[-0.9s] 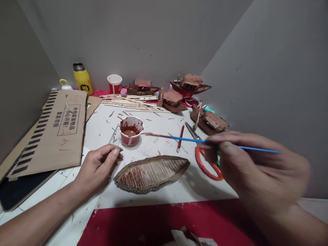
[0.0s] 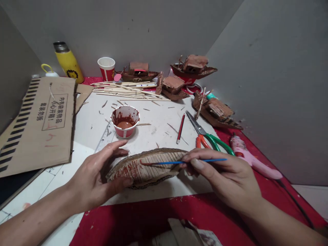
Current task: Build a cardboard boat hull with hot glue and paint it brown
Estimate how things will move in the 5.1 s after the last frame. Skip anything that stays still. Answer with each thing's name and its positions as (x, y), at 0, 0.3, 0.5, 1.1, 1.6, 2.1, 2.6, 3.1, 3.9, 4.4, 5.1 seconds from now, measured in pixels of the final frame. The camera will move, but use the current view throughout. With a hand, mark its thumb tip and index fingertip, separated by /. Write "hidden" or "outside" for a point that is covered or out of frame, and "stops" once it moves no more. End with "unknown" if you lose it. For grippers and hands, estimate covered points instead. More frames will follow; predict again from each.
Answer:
blue-handled paintbrush: (183, 162) (190, 168) (182, 161) (183, 168) (193, 171) (192, 163) (189, 166) (192, 175) (198, 175) (193, 157) (193, 103)
left hand: (127, 177)/(127, 143) (127, 189)/(128, 139) (127, 190)/(130, 141) (127, 183)/(135, 148) (127, 184)/(135, 149) (129, 184)/(137, 150) (129, 184)/(137, 150) (127, 183)/(135, 148) (132, 187)/(140, 149) (132, 187)/(142, 152) (127, 189)/(135, 149)
right hand: (191, 160)/(185, 161) (199, 165)/(190, 168) (189, 161)/(182, 162) (191, 164)/(184, 167) (200, 167)/(192, 170) (199, 163)/(192, 162) (198, 167)/(192, 167) (200, 171)/(191, 173) (203, 171)/(197, 173) (199, 152)/(191, 156) (194, 102)/(188, 104)

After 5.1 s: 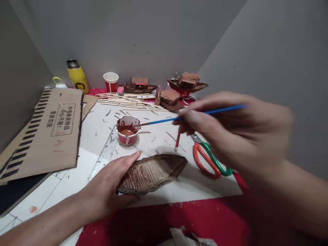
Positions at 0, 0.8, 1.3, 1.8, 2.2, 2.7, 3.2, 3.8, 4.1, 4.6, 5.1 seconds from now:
blue-handled paintbrush: (187, 117) (153, 121) (198, 135) (188, 160) (188, 165) (185, 165) (189, 171) (188, 163) (184, 167) (187, 169) (191, 163)
partly painted cardboard boat hull: (151, 174) (147, 171) (145, 167) (148, 167) (149, 169) (150, 170) (150, 170) (152, 171) stops
left hand: (130, 193)/(139, 154) (130, 189)/(135, 151) (128, 183)/(133, 147) (130, 182)/(138, 153) (130, 184)/(140, 154) (130, 185)/(140, 156) (130, 184)/(139, 155) (130, 185)/(143, 158) stops
right hand: (187, 116)/(183, 117) (155, 120)/(153, 120) (208, 131)/(208, 131) (195, 159)/(192, 158) (193, 162)/(188, 163) (193, 165)/(187, 164) (194, 169)/(189, 169) (195, 159)/(190, 161) (191, 166)/(186, 168) (193, 168)/(187, 169) (198, 163)/(194, 161)

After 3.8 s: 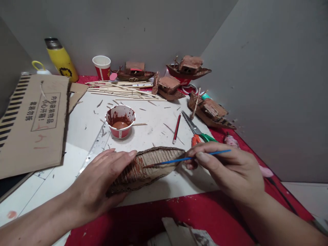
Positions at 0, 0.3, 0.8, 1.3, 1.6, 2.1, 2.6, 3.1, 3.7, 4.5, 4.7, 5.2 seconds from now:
blue-handled paintbrush: (187, 159) (182, 163) (185, 166) (189, 159) (194, 169) (195, 167) (193, 173) (191, 171) (186, 165) (197, 182) (197, 173) (194, 172)
right hand: (195, 154)/(189, 157) (189, 162)/(184, 165) (192, 165)/(185, 166) (197, 158)/(193, 157) (199, 164)/(195, 167) (205, 165)/(198, 166) (195, 168)/(190, 171) (196, 168)/(191, 172) (190, 165)/(186, 164) (199, 177)/(192, 182) (201, 173)/(194, 175) (198, 171)/(191, 175)

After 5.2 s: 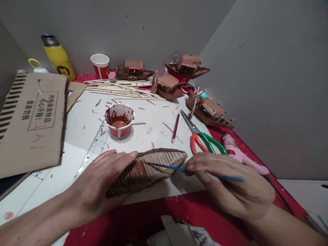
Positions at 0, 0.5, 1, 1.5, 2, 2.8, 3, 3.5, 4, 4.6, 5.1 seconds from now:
blue-handled paintbrush: (193, 171) (214, 157) (133, 112) (139, 112) (210, 141) (187, 161) (186, 155) (186, 159) (192, 163) (195, 156) (192, 157)
partly painted cardboard boat hull: (146, 170) (145, 172) (143, 172) (141, 170) (134, 159) (138, 161) (139, 162) (141, 164) stops
left hand: (123, 185)/(134, 156) (123, 187)/(134, 157) (121, 187)/(135, 158) (121, 186)/(131, 152) (115, 176)/(121, 143) (119, 176)/(127, 147) (120, 178)/(128, 150) (121, 180)/(129, 152) stops
right hand: (197, 170)/(190, 173) (229, 157)/(224, 154) (131, 111)/(130, 114) (145, 111)/(139, 113) (222, 141)/(221, 137) (196, 157)/(189, 159) (193, 156)/(188, 154) (194, 156)/(188, 157) (199, 160)/(195, 161) (204, 156)/(199, 156) (203, 158)/(197, 157)

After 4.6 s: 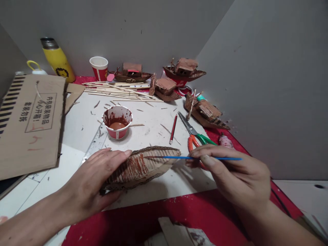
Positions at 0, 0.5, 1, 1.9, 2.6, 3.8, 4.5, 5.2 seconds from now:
blue-handled paintbrush: (192, 158) (189, 158) (195, 164) (120, 115) (167, 107) (190, 152) (186, 156) (180, 153)
partly painted cardboard boat hull: (140, 167) (141, 168) (141, 167) (136, 170) (131, 161) (136, 163) (137, 165) (136, 167)
left hand: (119, 183)/(128, 155) (119, 183)/(128, 155) (119, 183)/(128, 154) (113, 186)/(128, 154) (113, 178)/(117, 144) (115, 178)/(125, 153) (117, 177)/(126, 153) (118, 182)/(126, 154)
right hand: (201, 158)/(195, 157) (199, 159)/(194, 159) (201, 162)/(194, 163) (120, 114)/(116, 118) (185, 102)/(184, 101) (199, 148)/(194, 150) (192, 152)/(190, 153) (191, 151)/(187, 151)

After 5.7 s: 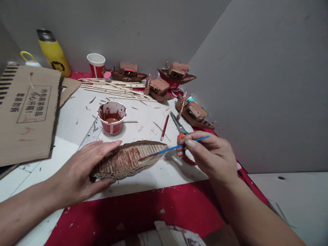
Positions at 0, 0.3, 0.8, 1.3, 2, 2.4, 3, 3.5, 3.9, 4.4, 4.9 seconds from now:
blue-handled paintbrush: (174, 148) (176, 140) (176, 150) (175, 151) (181, 150) (182, 149) (189, 152) (187, 153) (185, 157) (186, 165) (187, 102)
partly painted cardboard boat hull: (129, 159) (129, 159) (131, 162) (132, 164) (132, 163) (133, 164) (134, 165) (134, 165) (134, 164) (134, 165) (128, 164)
left hand: (110, 173)/(119, 144) (110, 173)/(118, 142) (108, 174)/(121, 150) (109, 175)/(124, 154) (109, 176)/(124, 154) (107, 176)/(122, 154) (107, 174)/(124, 155) (107, 175)/(124, 155) (106, 175)/(124, 154) (107, 175)/(124, 155) (104, 182)/(118, 144)
right hand: (185, 141)/(182, 142) (185, 137)/(182, 138) (187, 143)/(184, 146) (185, 146)/(183, 148) (188, 147)/(185, 150) (189, 147)/(184, 148) (194, 150)/(192, 149) (193, 155)/(191, 154) (192, 158)/(190, 158) (191, 162)/(187, 165) (205, 92)/(198, 100)

